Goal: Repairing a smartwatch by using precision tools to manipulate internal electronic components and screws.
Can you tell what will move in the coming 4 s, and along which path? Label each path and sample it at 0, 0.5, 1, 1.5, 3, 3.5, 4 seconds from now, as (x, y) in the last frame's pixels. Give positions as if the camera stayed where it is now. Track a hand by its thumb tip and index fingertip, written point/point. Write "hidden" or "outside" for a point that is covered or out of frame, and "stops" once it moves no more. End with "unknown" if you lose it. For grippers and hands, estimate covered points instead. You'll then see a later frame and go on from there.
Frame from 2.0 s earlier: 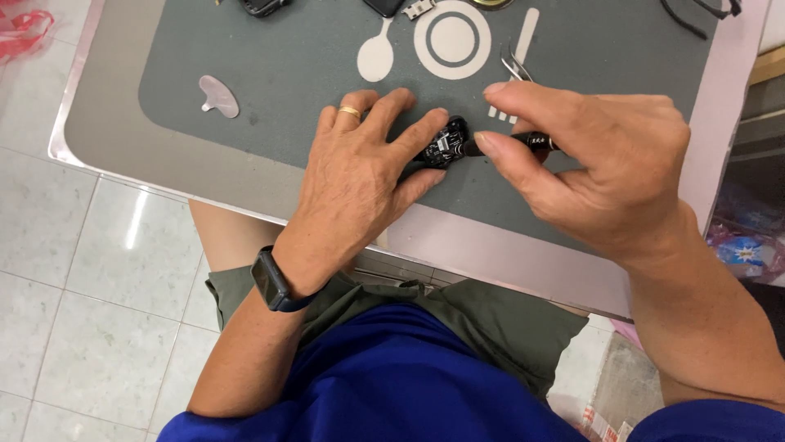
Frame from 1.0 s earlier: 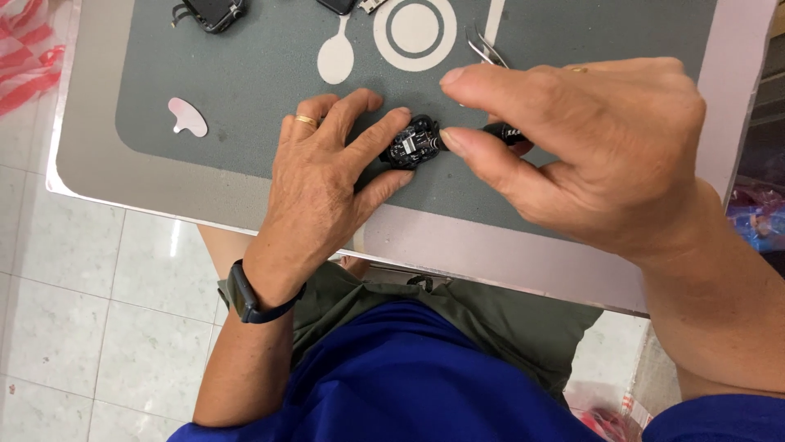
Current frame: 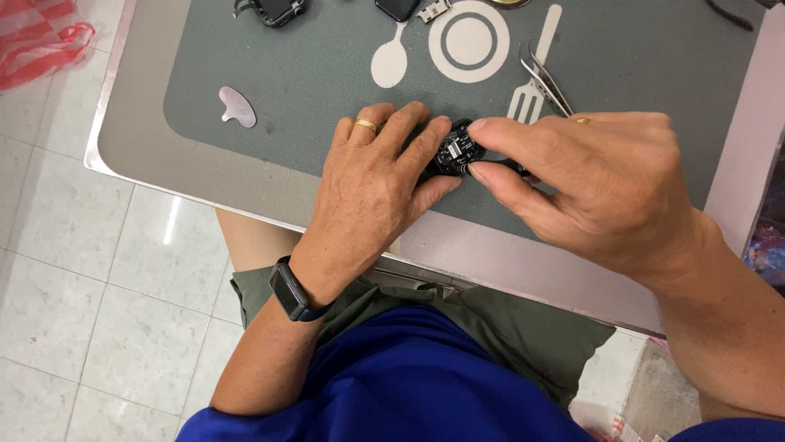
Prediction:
left hand: (460, 173)/(443, 121) (460, 178)/(445, 122) (462, 172)/(446, 121) (454, 165)/(442, 123) (448, 161)/(444, 122) (453, 175)/(440, 121) (446, 164)/(443, 124)
right hand: (477, 148)/(486, 137) (478, 141)/(487, 119) (474, 146)/(481, 144) (438, 166)/(441, 167) (486, 176)/(427, 177) (479, 155)/(451, 147) (460, 176)/(442, 170)

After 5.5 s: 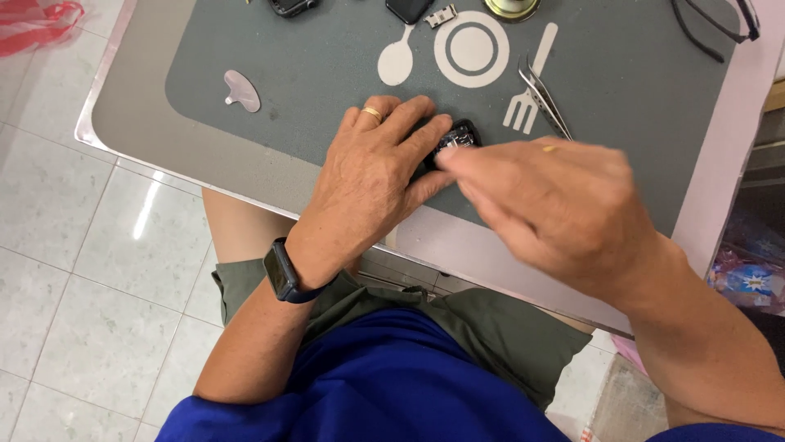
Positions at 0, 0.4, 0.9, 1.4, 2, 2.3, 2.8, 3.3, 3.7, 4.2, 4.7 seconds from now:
left hand: (458, 170)/(447, 123) (456, 173)/(447, 121) (444, 166)/(447, 122) (458, 170)/(450, 122) (460, 174)/(449, 120) (459, 172)/(449, 122) (440, 156)/(449, 122) (453, 173)/(446, 119) stops
right hand: (468, 168)/(454, 157) (478, 156)/(462, 151) (473, 171)/(447, 176) (487, 174)/(448, 164) (477, 155)/(476, 147) (477, 159)/(472, 147) (477, 166)/(442, 154) (473, 163)/(480, 158) (497, 161)/(454, 152) (467, 176)/(462, 157) (496, 165)/(463, 143)

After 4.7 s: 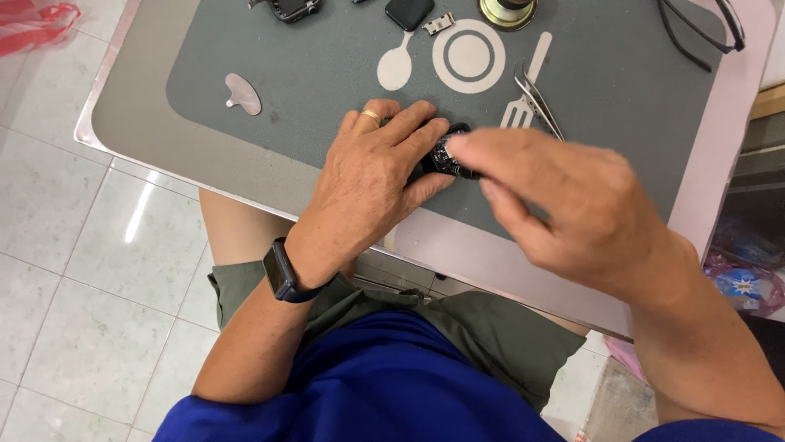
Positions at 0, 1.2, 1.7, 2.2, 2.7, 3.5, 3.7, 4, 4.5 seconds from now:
black precision screwdriver: hidden hidden hidden hidden hidden hidden (480, 169) (476, 171) (510, 162)
right hand: (492, 167)/(460, 145) (456, 172)/(468, 146) (476, 156)/(452, 150) (484, 155)/(455, 145) (472, 169)/(464, 149) (501, 172)/(457, 160) (485, 159)/(475, 146) (491, 155)/(474, 143) (503, 152)/(497, 126)

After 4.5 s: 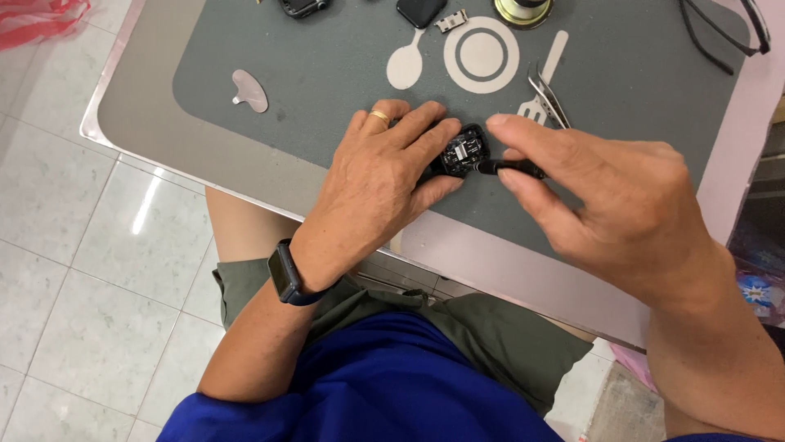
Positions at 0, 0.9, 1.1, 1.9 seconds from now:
black precision screwdriver: (520, 167) (524, 170) (555, 154) (660, 68)
left hand: (455, 180)/(455, 126) (456, 184)/(457, 126) (456, 183)/(458, 124) (515, 83)/(508, 69)
right hand: (514, 157)/(508, 130) (512, 156)/(506, 134) (538, 140)/(550, 103) (662, 48)/outside

